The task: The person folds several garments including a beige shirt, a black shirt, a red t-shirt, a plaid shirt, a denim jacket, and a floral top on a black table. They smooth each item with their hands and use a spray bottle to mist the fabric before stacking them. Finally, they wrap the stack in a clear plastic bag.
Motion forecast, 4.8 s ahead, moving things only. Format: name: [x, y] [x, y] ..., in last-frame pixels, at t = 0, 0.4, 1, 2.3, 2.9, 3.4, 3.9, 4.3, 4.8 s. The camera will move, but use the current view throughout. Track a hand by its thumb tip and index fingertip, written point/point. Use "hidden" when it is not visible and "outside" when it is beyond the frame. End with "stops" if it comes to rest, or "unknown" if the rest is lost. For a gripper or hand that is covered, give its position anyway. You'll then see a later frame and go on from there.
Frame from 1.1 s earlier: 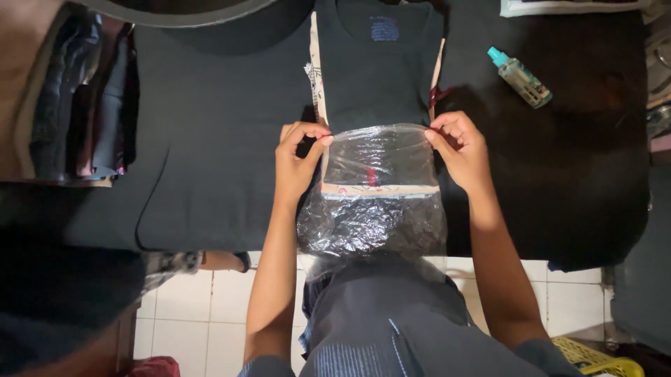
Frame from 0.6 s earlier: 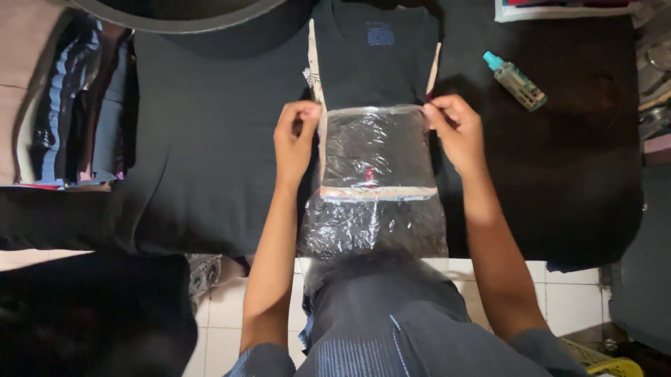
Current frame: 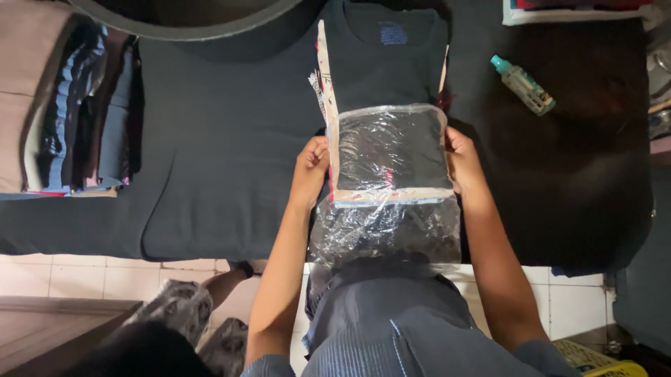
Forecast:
clear plastic bag: [388, 191] [391, 206] [380, 218] [394, 205] [395, 222] [422, 281] stops
stack of folded clothes with black shirt on top: [388, 107] [388, 120] [380, 132] [392, 129] [396, 149] [413, 213] stops
large black plastic basin: [194, 15] [194, 15] [194, 15] [194, 15] [194, 15] [194, 15] [253, 32] [250, 110] [452, 349]
left hand: [331, 150]/[336, 143] [333, 145]/[333, 141] [339, 138]/[338, 135] [341, 157]/[341, 147] [338, 155]/[339, 142] [295, 129]/[271, 101] [279, 121]/[271, 112] [286, 162]/[285, 148] [372, 269]/[392, 261]
right hand: [428, 145]/[426, 131] [433, 136]/[432, 125] [424, 132]/[427, 126] [437, 152]/[432, 141] [436, 152]/[434, 146] [431, 88]/[436, 60] [331, 105]/[333, 81] [375, 125]/[384, 104] [527, 226]/[523, 224]

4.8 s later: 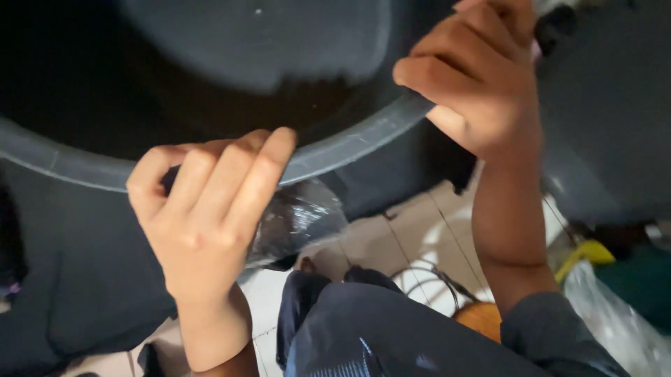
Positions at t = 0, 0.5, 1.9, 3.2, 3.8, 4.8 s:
large black plastic basin: [231, 58] [400, 66] [491, 68] [435, 90] stops
left hand: [263, 153]/[277, 133] [377, 127]/[395, 114] [443, 135]/[455, 89] [417, 153]/[427, 119] [499, 109]/[507, 53] [52, 168]/[6, 127]
right hand: [416, 82]/[409, 75] [513, 111]/[512, 105] [487, 144]/[503, 126] [426, 131]/[437, 100] [493, 95]/[534, 45] [243, 125]/[248, 77]

